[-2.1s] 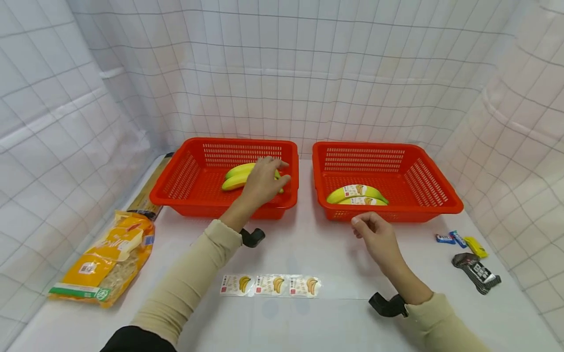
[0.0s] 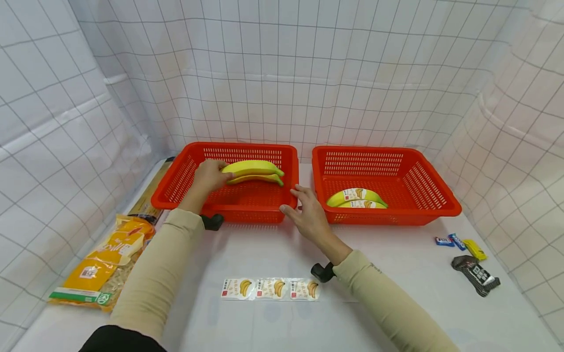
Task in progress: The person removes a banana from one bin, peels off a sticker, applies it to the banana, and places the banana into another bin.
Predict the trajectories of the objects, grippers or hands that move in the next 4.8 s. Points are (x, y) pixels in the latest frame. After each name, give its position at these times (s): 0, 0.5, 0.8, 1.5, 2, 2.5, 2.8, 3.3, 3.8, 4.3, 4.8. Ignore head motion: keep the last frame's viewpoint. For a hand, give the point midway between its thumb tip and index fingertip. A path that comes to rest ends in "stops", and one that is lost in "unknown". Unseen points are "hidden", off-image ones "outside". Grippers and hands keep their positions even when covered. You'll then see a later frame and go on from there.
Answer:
yellow banana: (251, 167) (248, 179) (258, 228) (301, 246) stops
left hand: (223, 171) (213, 192) (228, 234) (276, 247) (276, 244) (279, 275) (279, 285) stops
right hand: (277, 199) (277, 199) (277, 199) (277, 199) (281, 202) (299, 269) (302, 286) (303, 288) (302, 288) (301, 289) (306, 293)

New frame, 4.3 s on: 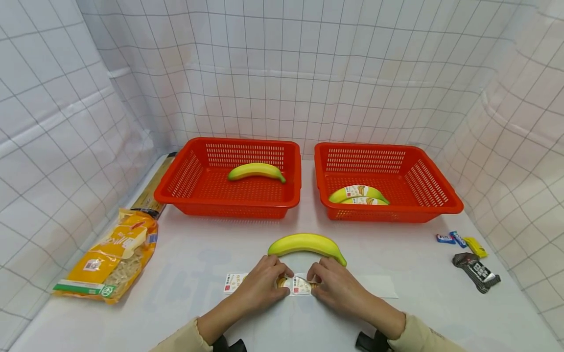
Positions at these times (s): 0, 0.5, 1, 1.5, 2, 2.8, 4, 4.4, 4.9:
white banana label sticker: (304, 285) (306, 287) (310, 250) (307, 238) stops
left hand: (281, 283) (281, 284) (293, 249) (290, 240) (287, 239) (286, 235) (290, 243) (298, 243) (281, 245)
right hand: (303, 284) (307, 288) (310, 253) (309, 242) (310, 243) (312, 237) (301, 243) stops

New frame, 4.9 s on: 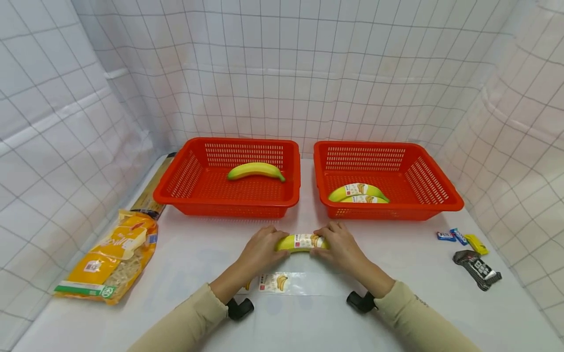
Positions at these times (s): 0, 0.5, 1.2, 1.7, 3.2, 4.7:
yellow banana: (304, 242) (303, 242) (343, 194) (372, 175) (352, 180) (352, 180)
white banana label sticker: (308, 241) (301, 239) (334, 193) (369, 172) (350, 178) (350, 178)
left hand: (280, 244) (273, 244) (305, 205) (341, 181) (266, 145) (232, 164)
right hand: (304, 243) (372, 214) (386, 205) (387, 206) (313, 214) unknown

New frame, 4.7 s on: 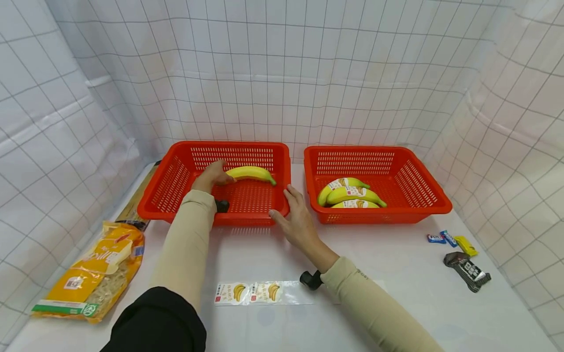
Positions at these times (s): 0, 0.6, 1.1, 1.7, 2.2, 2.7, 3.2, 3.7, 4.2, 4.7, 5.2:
yellow banana: (247, 173) (244, 160) (247, 148) (257, 243) (293, 249) (301, 249) stops
white banana label sticker: (265, 292) (265, 292) (265, 292) (265, 292) (265, 292) (265, 292) (265, 292) (265, 292) (264, 293) (265, 293) (289, 281)
left hand: (222, 170) (219, 164) (216, 158) (228, 247) (268, 251) (268, 249) (239, 283) (238, 294) (238, 294) (238, 295) (260, 278)

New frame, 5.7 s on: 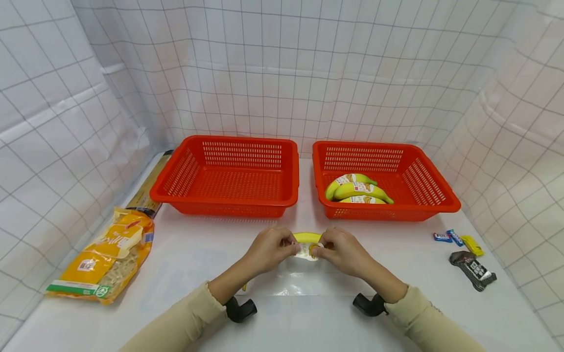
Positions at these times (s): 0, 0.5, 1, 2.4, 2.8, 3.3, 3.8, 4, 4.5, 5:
yellow banana: (308, 240) (308, 240) (308, 240) (306, 244) (307, 244) (302, 244) (301, 247) (299, 247) (324, 213) (377, 172)
white banana label sticker: (306, 251) (309, 240) (309, 240) (305, 243) (306, 243) (304, 242) (296, 245) (294, 245) (315, 210) (368, 170)
left hand: (288, 250) (291, 240) (290, 240) (287, 242) (292, 242) (278, 245) (271, 247) (269, 248) (289, 219) (341, 178)
right hand: (307, 254) (312, 242) (311, 240) (301, 245) (302, 246) (305, 244) (368, 213) (382, 206) stops

